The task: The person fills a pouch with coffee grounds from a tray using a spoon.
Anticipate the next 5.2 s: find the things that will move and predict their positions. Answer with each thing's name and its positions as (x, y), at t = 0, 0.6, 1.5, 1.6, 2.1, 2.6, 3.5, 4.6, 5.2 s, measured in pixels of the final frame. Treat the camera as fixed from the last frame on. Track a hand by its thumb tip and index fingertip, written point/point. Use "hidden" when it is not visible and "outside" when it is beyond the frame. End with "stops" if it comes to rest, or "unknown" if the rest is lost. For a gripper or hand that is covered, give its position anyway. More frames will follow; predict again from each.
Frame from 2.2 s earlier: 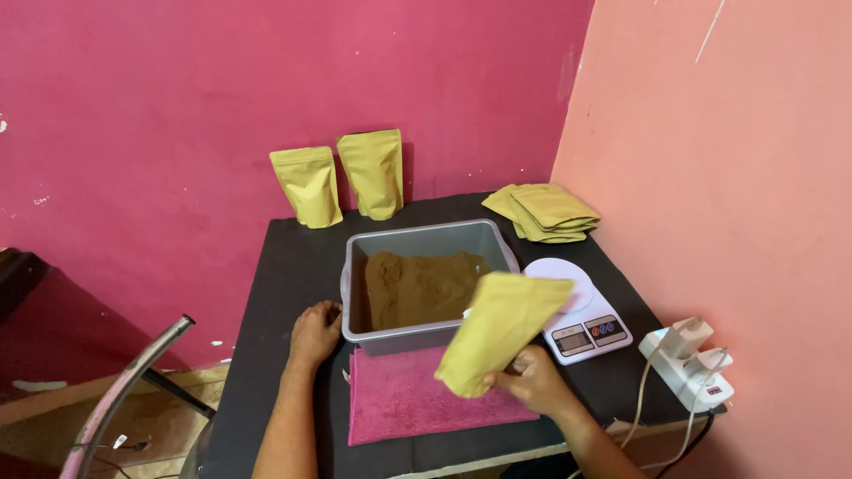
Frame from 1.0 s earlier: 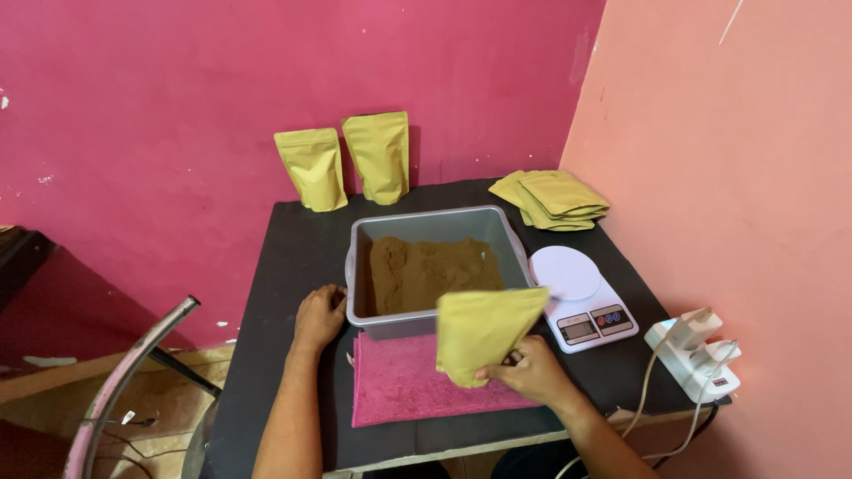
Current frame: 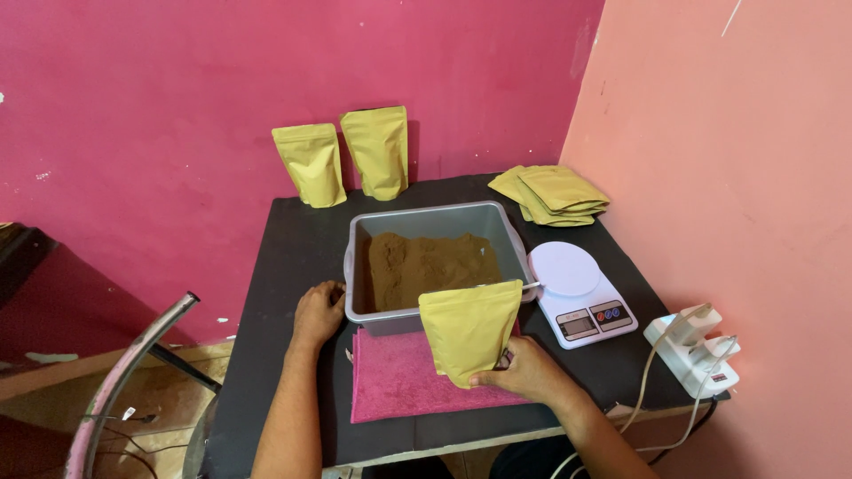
yellow stand-up pouch: (470, 331) (470, 331) (468, 346) (459, 351) (299, 304) (315, 195) (310, 179) stops
left hand: (346, 294)/(347, 292) (307, 265)/(311, 282) (461, 353)/(462, 341) (436, 358)/(442, 349) (268, 299)/(266, 295) (288, 184)/(287, 183) (292, 183)/(258, 162) (558, 220)/(559, 198) (563, 238)/(558, 202)
right hand: (469, 382)/(477, 355) (469, 382)/(480, 359) (476, 390)/(482, 371) (481, 395)/(497, 374) (490, 398)/(512, 394) (491, 396)/(493, 384) (510, 396)/(490, 387) (495, 406)/(497, 390) (497, 406)/(495, 391)

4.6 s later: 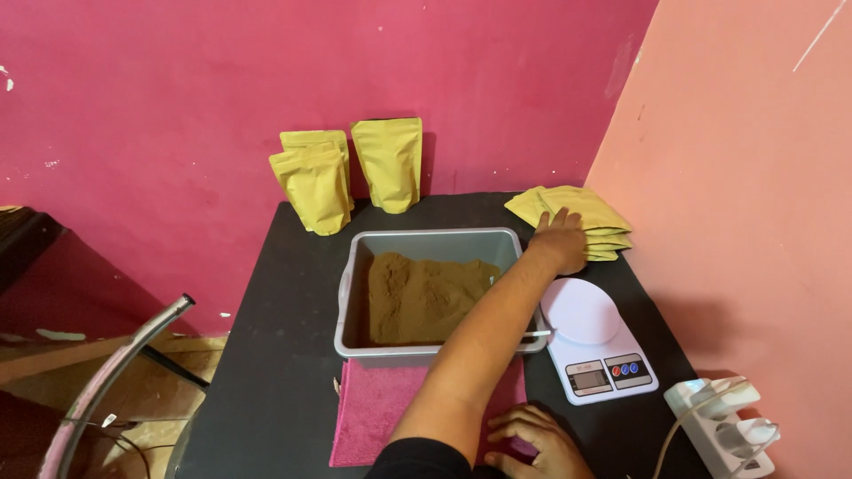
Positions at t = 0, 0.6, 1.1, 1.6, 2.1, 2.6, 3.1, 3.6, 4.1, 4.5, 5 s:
yellow stand-up pouch: (587, 208) (586, 206) (584, 202) (532, 155) (515, 142) (486, 149) (457, 179) (434, 231) (422, 219) (428, 223) (421, 221)
left hand: (575, 254)/(578, 229) (578, 272)/(577, 232) (588, 258)/(575, 207) (554, 180)/(530, 131) (530, 177)/(496, 140) (349, 207)/(379, 178) (392, 226)/(362, 189) (454, 266)/(410, 188) (452, 259)/(401, 185) (419, 265)/(369, 175) (452, 265)/(397, 182)
right hand: (485, 462)/(489, 443) (487, 463)/(487, 444) (487, 467)/(490, 445) (488, 461)/(490, 444) (507, 427)/(510, 427) (591, 226)/(573, 205) (521, 192)/(509, 191) (460, 252)/(456, 227) (455, 265)/(464, 247) (459, 241)/(472, 262) (427, 265)/(432, 261)

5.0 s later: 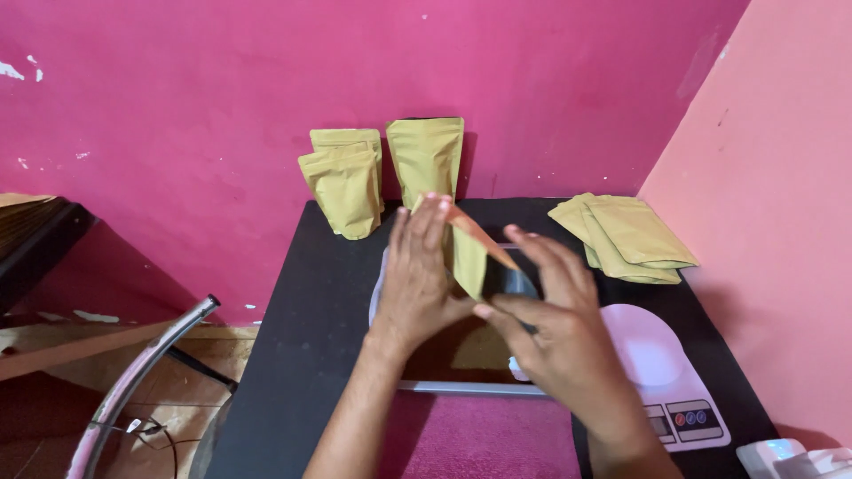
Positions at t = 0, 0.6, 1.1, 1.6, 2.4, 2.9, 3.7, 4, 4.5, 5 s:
yellow stand-up pouch: (469, 250) (457, 240) (450, 236) (449, 237) (424, 227) (429, 230) (417, 232) (420, 231) stops
white plastic spoon: (516, 367) (516, 367) (516, 367) (516, 367) (532, 343) (473, 328) (443, 290) (483, 292) (478, 271) (466, 276)
left hand: (501, 301)/(444, 206) (479, 286)/(437, 202) (472, 277)/(426, 196) (467, 277)/(417, 196) (452, 263)/(387, 184) (461, 266)/(400, 188) (460, 270)/(378, 190) stops
right hand: (479, 311)/(484, 305) (546, 302)/(527, 275) (592, 330)/(515, 305) (570, 322)/(516, 302) (545, 352)/(550, 335) (488, 324)/(484, 321) (460, 289)/(468, 279) (499, 299)/(496, 286) (493, 273)/(494, 267) (474, 275)/(484, 268)

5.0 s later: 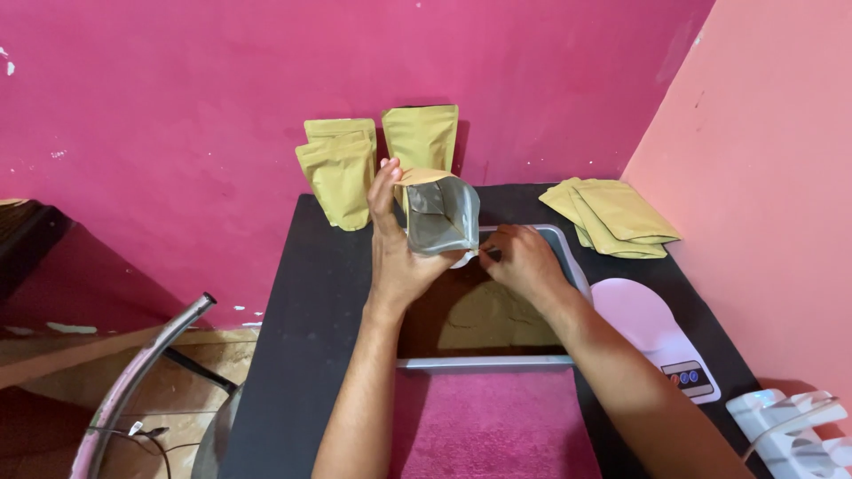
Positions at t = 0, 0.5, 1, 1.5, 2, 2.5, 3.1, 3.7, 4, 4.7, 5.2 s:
yellow stand-up pouch: (437, 210) (440, 212) (425, 208) (431, 208) (444, 200) (435, 198) (405, 190) stops
white plastic spoon: (469, 258) (473, 266) (522, 265) (513, 268) (488, 262) (478, 262) (449, 250) (467, 272) (464, 260) (471, 271) (470, 273)
left hand: (472, 243)/(398, 169) (472, 245)/(404, 167) (468, 242)/(386, 164) (476, 247)/(391, 164) (478, 248)/(410, 167) (455, 230)/(403, 164) (433, 214)/(358, 171) stops
right hand: (476, 257)/(484, 250) (480, 270)/(489, 261) (540, 257)/(544, 250) (529, 262)/(535, 253) (492, 264)/(500, 257) (476, 265)/(480, 261) (470, 259)/(465, 259) (465, 278)/(472, 272) (463, 267)/(467, 259) (466, 278)/(472, 269) (473, 275)/(475, 272)

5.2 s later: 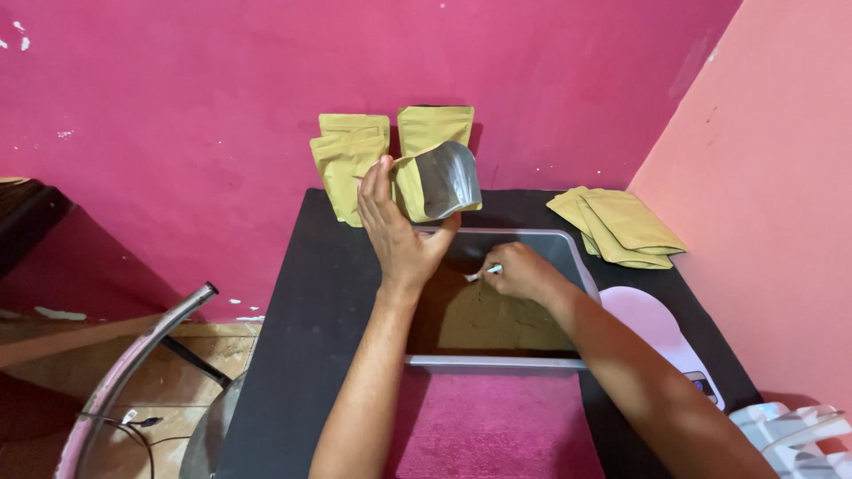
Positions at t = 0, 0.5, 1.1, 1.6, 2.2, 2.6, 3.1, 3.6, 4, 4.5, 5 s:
white plastic spoon: (481, 274) (479, 258) (474, 280) (472, 306) (491, 270) (484, 259) (479, 270) (479, 290) (483, 251) (484, 239) (471, 249)
right hand: (483, 276)/(485, 273) (481, 268)/(482, 259) (476, 282)/(479, 278) (478, 305)/(480, 297) (499, 275)/(512, 267) (490, 265)/(500, 256) (474, 279)/(479, 270) (475, 299)/(484, 292) (486, 256)/(490, 248) (488, 245)/(491, 237) (490, 257)/(487, 256)

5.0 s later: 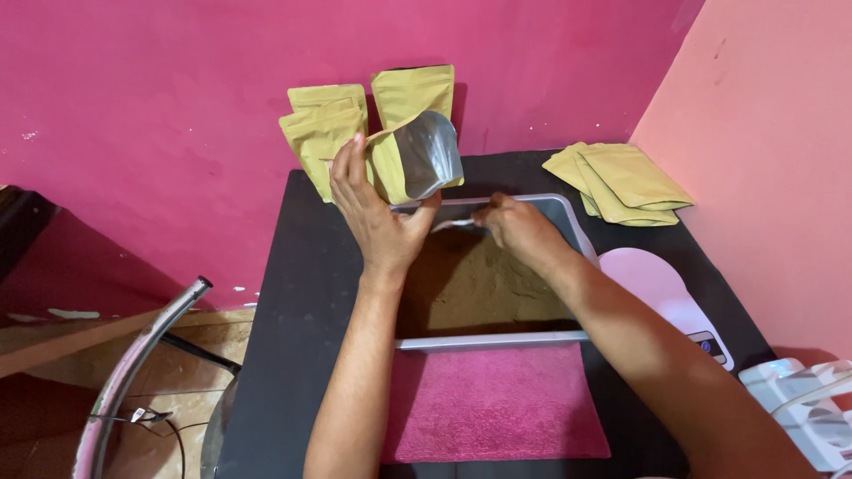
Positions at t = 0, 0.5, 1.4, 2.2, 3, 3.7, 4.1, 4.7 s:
white plastic spoon: (461, 222) (470, 261) (477, 247) (477, 272) (477, 229) (487, 272) (482, 224) (483, 259)
right hand: (481, 229)/(478, 228) (474, 257)/(473, 258) (493, 238)/(494, 237) (476, 264)/(479, 266) (493, 230)/(490, 226) (485, 267)/(491, 267) (496, 225)/(494, 221) (495, 255)/(492, 257)

